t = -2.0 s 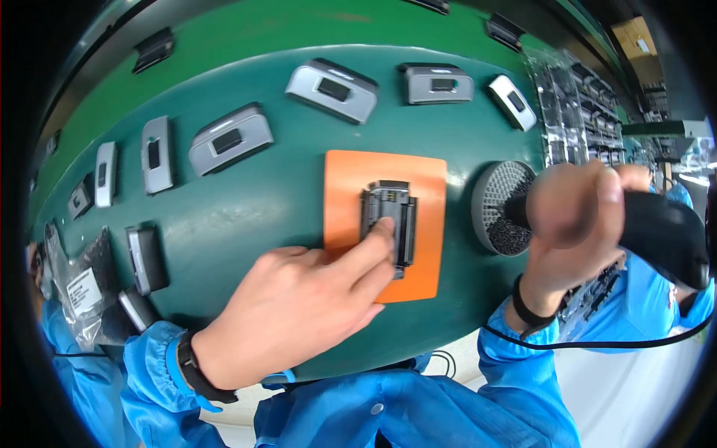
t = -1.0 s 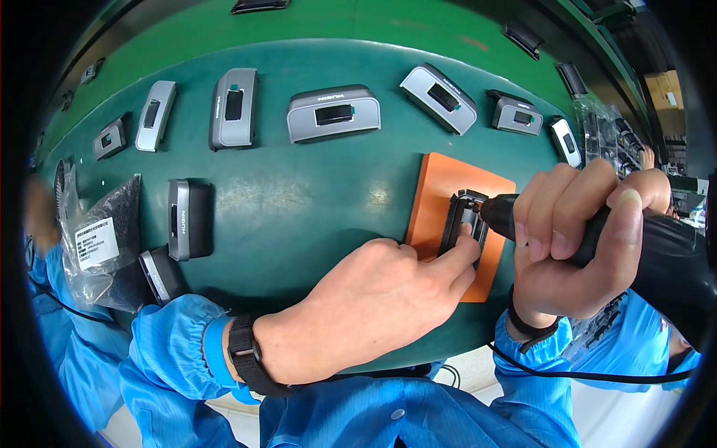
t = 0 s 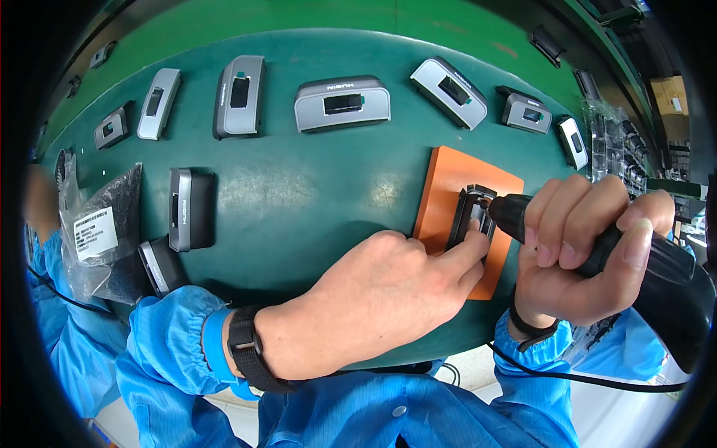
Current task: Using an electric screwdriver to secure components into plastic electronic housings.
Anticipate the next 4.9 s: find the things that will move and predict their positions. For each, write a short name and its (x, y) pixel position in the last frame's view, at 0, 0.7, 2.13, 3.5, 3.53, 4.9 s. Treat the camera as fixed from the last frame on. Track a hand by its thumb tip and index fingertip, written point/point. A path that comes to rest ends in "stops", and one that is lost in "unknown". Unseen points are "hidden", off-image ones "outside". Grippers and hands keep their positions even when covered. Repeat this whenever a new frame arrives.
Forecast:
black electric screwdriver: (622, 252) (653, 249) (633, 259) (576, 297) (575, 298) (625, 347)
gray and black plastic housing: (473, 218) (457, 225) (466, 224) (474, 202) (474, 203) (528, 160)
left hand: (425, 285)/(444, 262) (417, 303)/(445, 252) (422, 306)/(492, 220) (443, 267)/(498, 208) (444, 266)/(499, 208) (557, 137)/(535, 161)
right hand: (645, 232)/(623, 224) (699, 257)/(686, 262) (697, 261)/(685, 252) (637, 279)/(614, 283) (635, 278)/(612, 282) (640, 339)/(631, 330)

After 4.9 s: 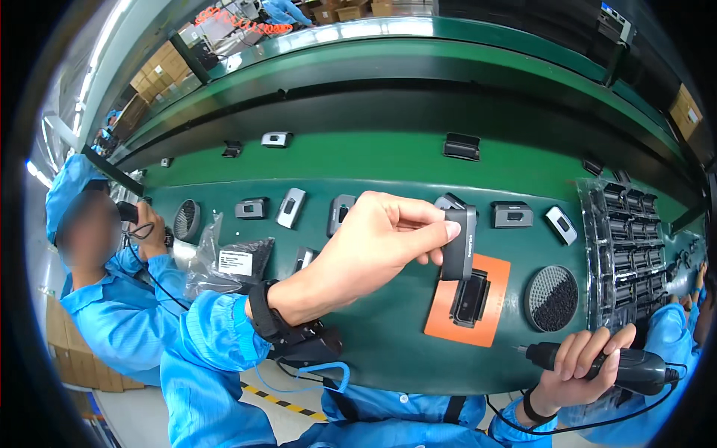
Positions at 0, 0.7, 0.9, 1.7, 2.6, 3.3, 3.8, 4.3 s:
black electric screwdriver: (605, 365) (580, 347) (581, 353) (568, 363) (579, 366) (616, 308) (602, 282) (604, 274)
gray and black plastic housing: (458, 242) (365, 125) (403, 120) stops
gray and black plastic housing: (276, 140) (276, 140) (276, 140) (348, 146) (473, 295) (460, 299) (457, 306) (463, 303)
left hand: (455, 229)/(454, 241) (359, 116)/(361, 112) (331, 111)/(320, 103) (339, 147)/(344, 136) (463, 286)/(467, 272) (441, 328)/(457, 310) (438, 350)/(450, 316) (439, 345)/(452, 315)
right hand: (618, 353)/(612, 350) (581, 329)/(577, 328) (587, 330)/(580, 337) (583, 339)/(574, 348) (587, 350)/(581, 351) (648, 300)/(642, 297) (609, 264)/(600, 267) (604, 259)/(596, 260)

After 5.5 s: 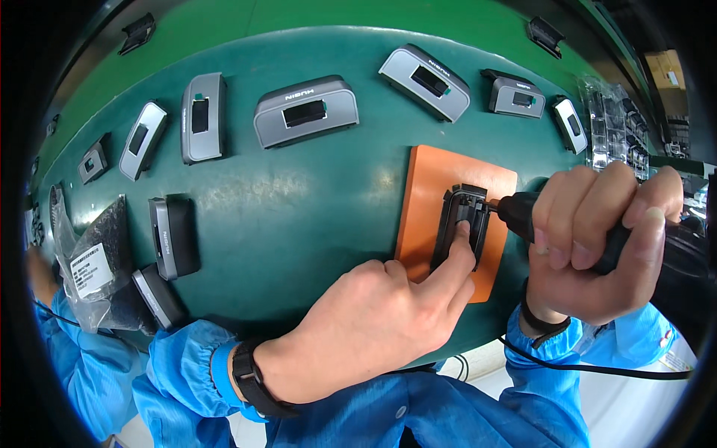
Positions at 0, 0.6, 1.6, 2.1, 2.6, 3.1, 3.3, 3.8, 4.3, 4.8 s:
black electric screwdriver: (622, 237) (681, 248) (663, 224) (663, 239) (621, 247) (618, 251) (613, 279) (660, 236) (654, 221) (646, 215)
gray and black plastic housing: (463, 226) (441, 232) (441, 233) (452, 230) (460, 226) (464, 225) (462, 226) (445, 229) (434, 237) (440, 234)
left hand: (413, 286)/(432, 268) (409, 307)/(428, 262) (413, 308)/(431, 262) (409, 305)/(428, 263) (414, 290)/(431, 271) (416, 290)/(434, 270) (417, 293)/(439, 269) (412, 306)/(435, 261) stops
right hand: (658, 217)/(635, 221) (694, 226)/(687, 217) (665, 194)/(657, 186) (696, 230)/(686, 224) (676, 245)/(662, 233) (663, 236)/(638, 236) (639, 283)/(625, 256) (708, 238)/(696, 231) (673, 205)/(661, 190) (670, 202)/(659, 190)

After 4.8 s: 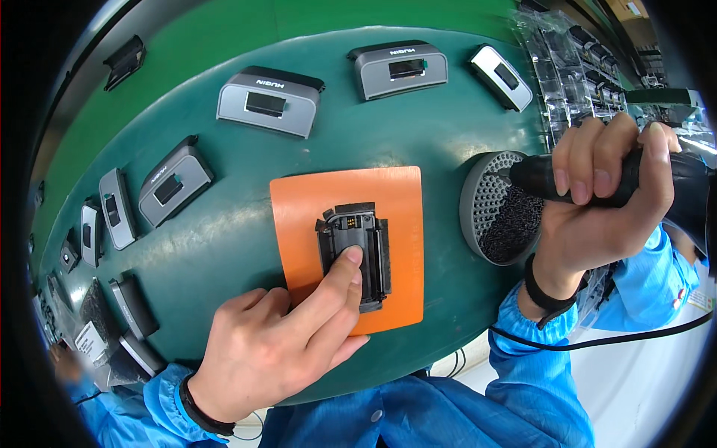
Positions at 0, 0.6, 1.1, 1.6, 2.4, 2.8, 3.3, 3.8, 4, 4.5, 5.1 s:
black electric screwdriver: (625, 183) (629, 256) (503, 396) (486, 387) (426, 436) (655, 251) (638, 207) (633, 202) (633, 234) (458, 411) (442, 385)
gray and black plastic housing: (353, 255) (384, 235) (399, 220) (405, 214) (407, 212) (369, 243) (355, 251) (360, 245) (391, 231) (404, 209) (406, 201)
left hand: (345, 338)/(340, 285) (345, 338)/(345, 286) (337, 332)/(345, 289) (344, 328)/(348, 292) (349, 323)/(346, 285) (342, 341)/(341, 289) (341, 338)/(339, 282) (341, 339)/(339, 282) (342, 333)/(342, 280) (343, 330)/(349, 282) (347, 323)/(345, 278)

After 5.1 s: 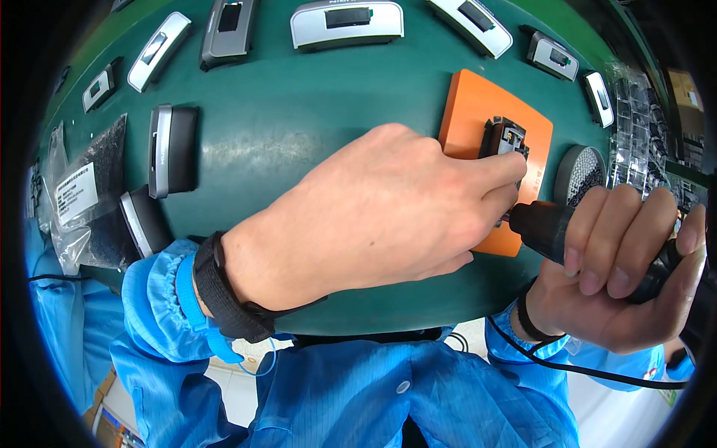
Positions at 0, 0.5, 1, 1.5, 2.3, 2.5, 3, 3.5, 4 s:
black electric screwdriver: (616, 249) (617, 256) (661, 265) (646, 260) (663, 267) (657, 275) (660, 277) (654, 281) (647, 276)
gray and black plastic housing: (504, 157) (506, 149) (496, 162) (488, 101) outside stops
gray and black plastic housing: hidden hidden hidden hidden hidden outside (467, 215) (487, 172) (487, 168)
left hand: (445, 240)/(472, 188) (450, 241)/(473, 189) (442, 220)/(469, 180) (472, 129)/(500, 113) outside outside (384, 182)/(433, 143) (475, 166)/(456, 178) (477, 158)/(453, 171)
right hand: (699, 258)/(688, 240) (685, 253)/(671, 244) (706, 262)/(696, 255) (672, 253)/(659, 255) (679, 243)/(673, 247) (680, 250)/(672, 254) (674, 262)/(664, 258) (672, 275)/(662, 269) (674, 287)/(667, 276)

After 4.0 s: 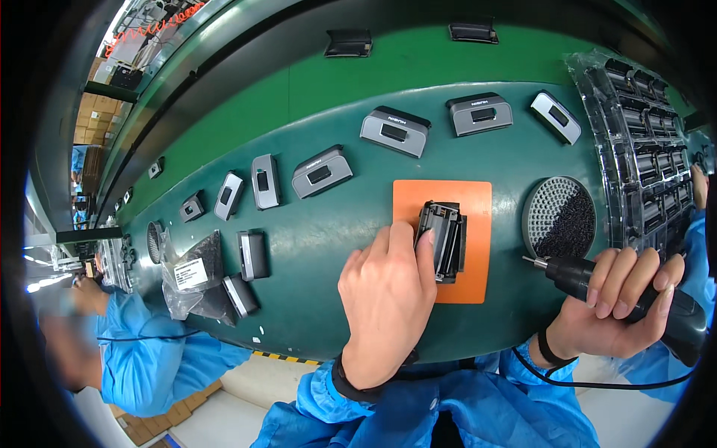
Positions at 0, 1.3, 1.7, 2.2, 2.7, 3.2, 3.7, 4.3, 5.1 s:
black electric screwdriver: (627, 293) (634, 222) (624, 225) (616, 234) (620, 238) (518, 206) (477, 206) (471, 208) (624, 213)
left hand: (427, 237)/(408, 251) (429, 307)/(426, 266) (429, 308)/(428, 263) (431, 310)/(429, 266) (423, 303)/(432, 271) (420, 289)/(421, 285) (420, 290)/(423, 287) (419, 289)/(424, 279) (420, 312)/(425, 272)
right hand: (669, 295)/(659, 284) (669, 197)/(651, 201) (652, 200)/(635, 196) (646, 215)/(627, 215) (700, 212)/(680, 204) (598, 161)/(544, 161) (527, 166)/(479, 172) (499, 170)/(479, 185) (655, 181)/(631, 175)

